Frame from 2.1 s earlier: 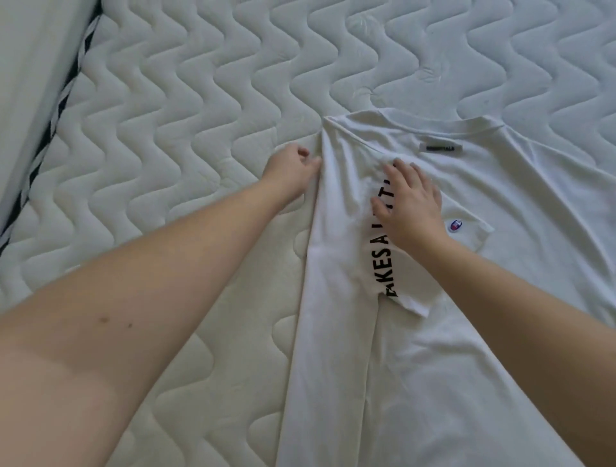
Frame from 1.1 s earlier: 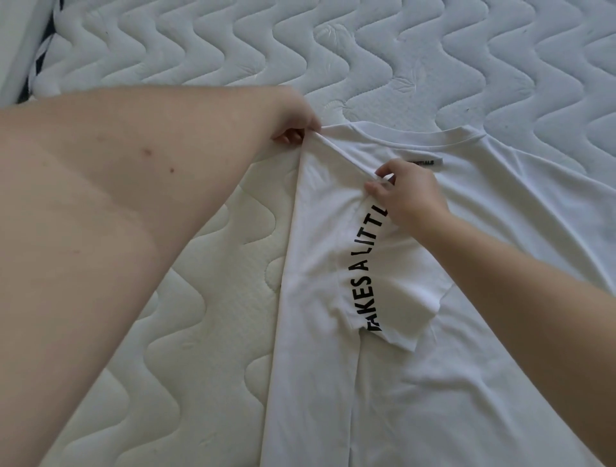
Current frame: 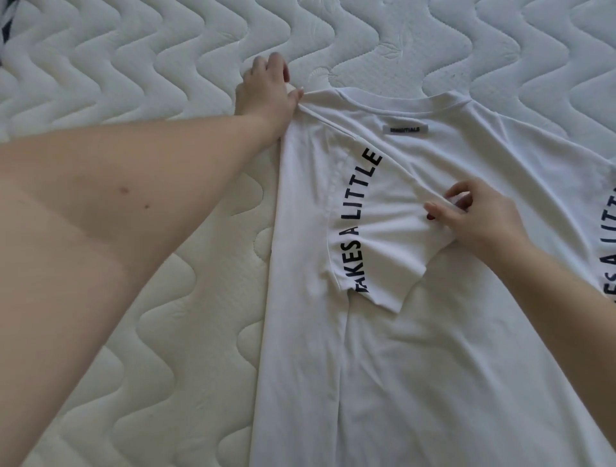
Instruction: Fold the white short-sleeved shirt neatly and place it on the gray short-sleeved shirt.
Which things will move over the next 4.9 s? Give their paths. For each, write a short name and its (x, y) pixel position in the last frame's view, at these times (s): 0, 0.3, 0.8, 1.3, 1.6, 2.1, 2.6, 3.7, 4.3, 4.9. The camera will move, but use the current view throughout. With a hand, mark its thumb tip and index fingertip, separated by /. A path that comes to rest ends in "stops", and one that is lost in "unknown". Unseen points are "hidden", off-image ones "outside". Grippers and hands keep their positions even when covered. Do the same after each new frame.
white short-sleeved shirt with black lettering: (424, 308) (418, 319) (431, 333) (428, 338) (433, 340) (430, 342) (429, 325) (499, 354) (411, 333) (417, 339)
left hand: (299, 88)/(280, 78) (333, 158)/(322, 155) (332, 266)/(326, 291) (321, 284)/(310, 281) (333, 284)/(319, 253) (368, 304)/(355, 270) (564, 325)/(588, 285) (523, 187)/(544, 210) (444, 246)/(454, 216) (389, 216)/(415, 196)
right hand: (426, 202)/(445, 199) (450, 240)/(452, 257) (380, 305)/(384, 314) (366, 323)/(368, 327) (392, 314)/(392, 312) (495, 329)/(496, 299) outside outside (489, 268)/(511, 275) (470, 324)/(467, 291)

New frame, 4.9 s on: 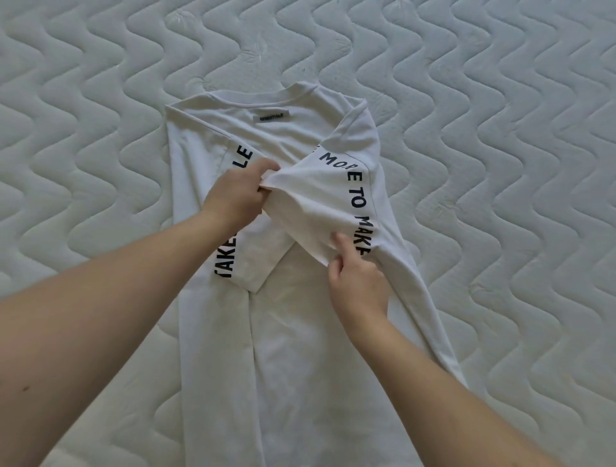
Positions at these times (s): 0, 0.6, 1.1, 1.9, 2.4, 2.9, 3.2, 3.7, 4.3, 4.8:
white short-sleeved shirt with black lettering: (303, 279) (294, 279) (293, 283) (289, 267) (291, 274) (290, 268) (287, 272) (287, 278) (288, 275) (291, 268)
left hand: (259, 185)/(279, 166) (243, 247)/(258, 240) (309, 149)/(305, 137) (350, 104)/(346, 121) (365, 104)/(342, 109) (336, 80)/(334, 91) (322, 83)/(305, 91) (315, 87)/(317, 82) (329, 97)/(321, 90) (354, 114)/(330, 132)
right hand: (339, 256)/(336, 232) (313, 264)/(307, 246) (359, 191)/(367, 170) (360, 167)/(361, 149) (360, 166)/(364, 147) (364, 163)/(366, 144) (370, 151)/(366, 140) (352, 100)/(356, 109) (355, 117)/(366, 112) (373, 92)/(369, 93)

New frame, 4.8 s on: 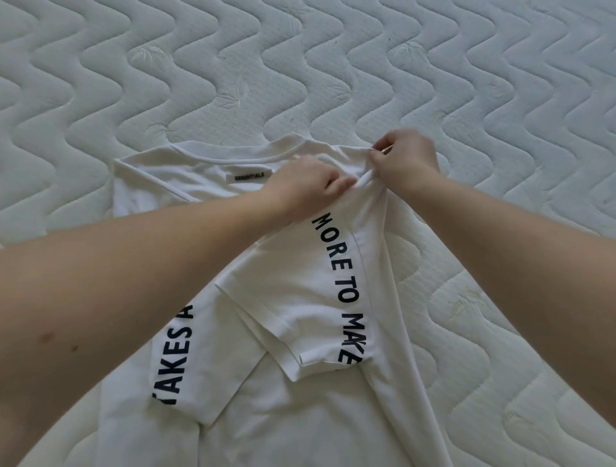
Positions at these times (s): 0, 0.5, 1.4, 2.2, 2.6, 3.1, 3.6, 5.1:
white short-sleeved shirt with black lettering: (265, 376) (266, 375) (260, 379) (272, 399) (273, 411) (270, 435) (268, 420) (258, 420)
left hand: (351, 177)/(321, 196) (377, 185)/(362, 189) (348, 172)/(318, 194) (283, 259)/(273, 239) (260, 319)/(248, 300) (184, 275)/(178, 267) (368, 429)/(357, 458) outside
right hand: (375, 148)/(370, 149) (393, 166)/(391, 149) (368, 221)/(374, 187) outside/(429, 437) outside outside outside outside

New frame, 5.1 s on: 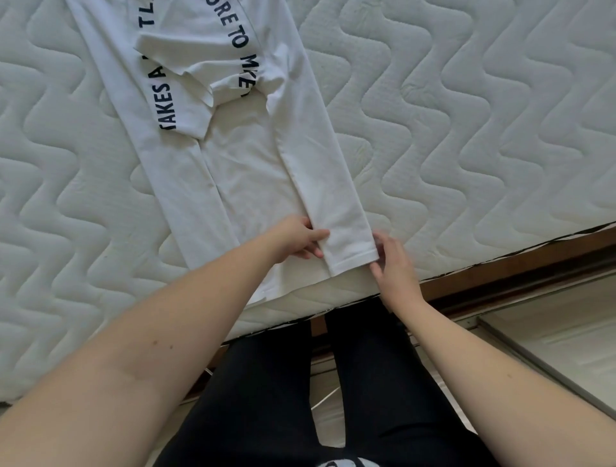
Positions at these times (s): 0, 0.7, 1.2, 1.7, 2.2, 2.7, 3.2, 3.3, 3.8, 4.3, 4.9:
white short-sleeved shirt with black lettering: (231, 125) (232, 127) (233, 127) (232, 127) (233, 130) (230, 130) (224, 122) (224, 125) (224, 117) (218, 110) (228, 113)
left hand: (327, 233)/(325, 233) (324, 252)/(320, 253) (331, 256)/(330, 257) (339, 251)/(338, 249) (324, 261)/(319, 263) (302, 217)/(298, 229) (186, 72)/(181, 76) (172, 41)/(142, 34) outside outside outside
right hand: (369, 260)/(371, 234) (369, 264)/(378, 238) (365, 261)/(377, 239) (353, 258)/(369, 237) (375, 257)/(376, 257) (352, 228)/(350, 212) (263, 126)/(280, 104) (260, 113)/(283, 94) (268, 98)/(280, 106) (256, 66)/(273, 82) (270, 6)/(284, 24)

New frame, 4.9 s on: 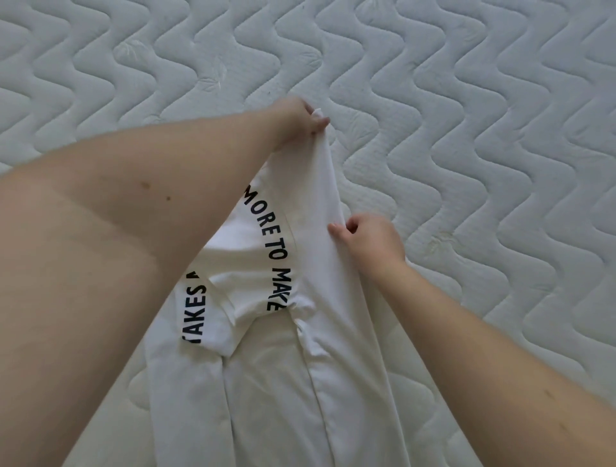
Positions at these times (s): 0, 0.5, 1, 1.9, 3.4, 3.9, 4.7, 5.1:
white short-sleeved shirt with black lettering: (265, 323) (262, 319) (261, 321) (253, 339) (262, 339) (260, 330) (253, 300) (254, 298)
left hand: (327, 118)/(311, 127) (328, 118)/(311, 113) (308, 110)/(300, 101) (201, 235)/(195, 236) (249, 301)/(238, 258) (167, 210)/(156, 176) (200, 175)/(199, 143) (200, 176)/(200, 144)
right hand: (331, 222)/(344, 241) (333, 222)/(342, 240) (336, 221)/(340, 235) (274, 297)/(275, 305) (279, 306)/(286, 264) (284, 196)/(295, 161) (330, 111)/(333, 112) (315, 114)/(322, 121)

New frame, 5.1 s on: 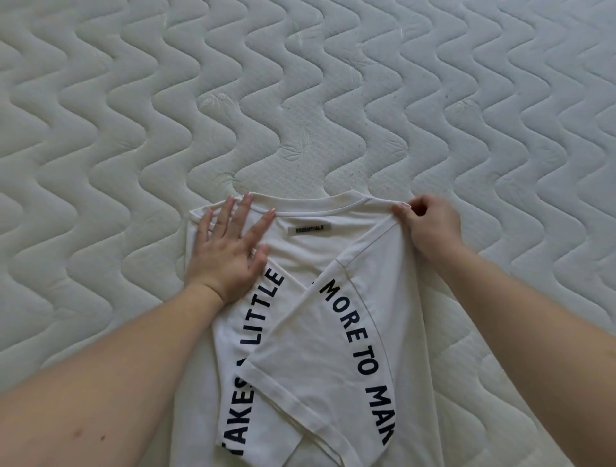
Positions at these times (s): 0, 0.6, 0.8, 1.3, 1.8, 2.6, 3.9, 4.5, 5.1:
white short-sleeved shirt with black lettering: (304, 400) (312, 408) (312, 409) (306, 413) (310, 411) (311, 417) (305, 422) (299, 422) (306, 440)
left hand: (263, 244)/(269, 210) (200, 186)/(198, 181) (247, 200)/(236, 196) (238, 201)/(220, 202) (223, 189)/(215, 198) (204, 212)/(198, 204) (382, 195)/(377, 186) (387, 193)/(382, 183) (305, 304)/(295, 295)
right hand: (395, 203)/(401, 211) (349, 194)/(362, 189) (347, 192)/(360, 189) (266, 244)/(275, 246) (268, 256)/(279, 252) (285, 278)/(302, 275) (403, 222)/(403, 218) (395, 213)/(403, 216) (406, 315)/(414, 326)

